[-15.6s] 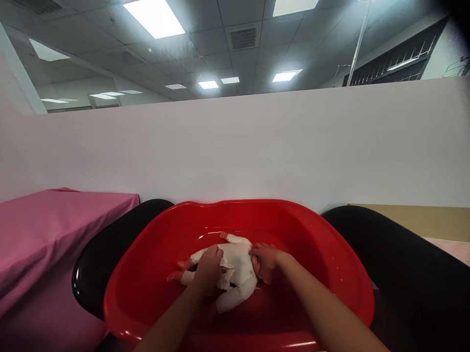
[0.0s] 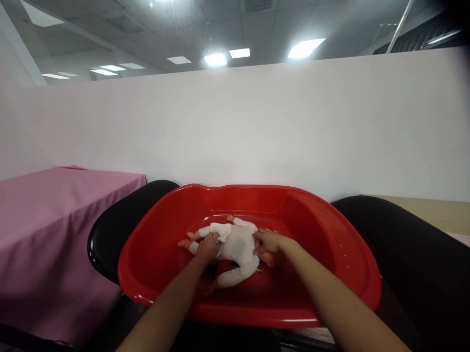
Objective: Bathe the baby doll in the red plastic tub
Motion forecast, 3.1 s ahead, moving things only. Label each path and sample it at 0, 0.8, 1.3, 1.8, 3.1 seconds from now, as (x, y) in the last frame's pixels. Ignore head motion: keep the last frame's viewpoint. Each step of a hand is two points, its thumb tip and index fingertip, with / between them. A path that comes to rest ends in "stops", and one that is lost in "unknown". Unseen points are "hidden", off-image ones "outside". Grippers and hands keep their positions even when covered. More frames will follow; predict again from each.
white washcloth: (217, 234) (207, 230) (211, 237) (201, 237) (196, 244)
left hand: (219, 241)/(219, 239) (211, 235)/(212, 235) (221, 252)/(222, 248) (214, 239)/(214, 236) (201, 246)/(204, 244)

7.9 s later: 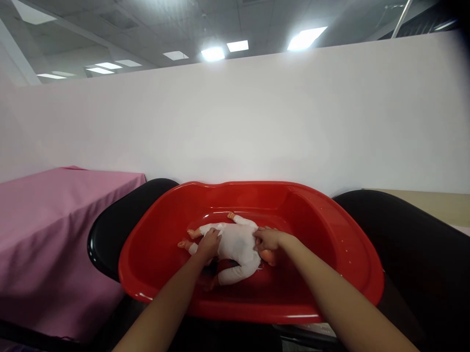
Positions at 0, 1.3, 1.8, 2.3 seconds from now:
white washcloth: hidden hidden (208, 232) (235, 229)

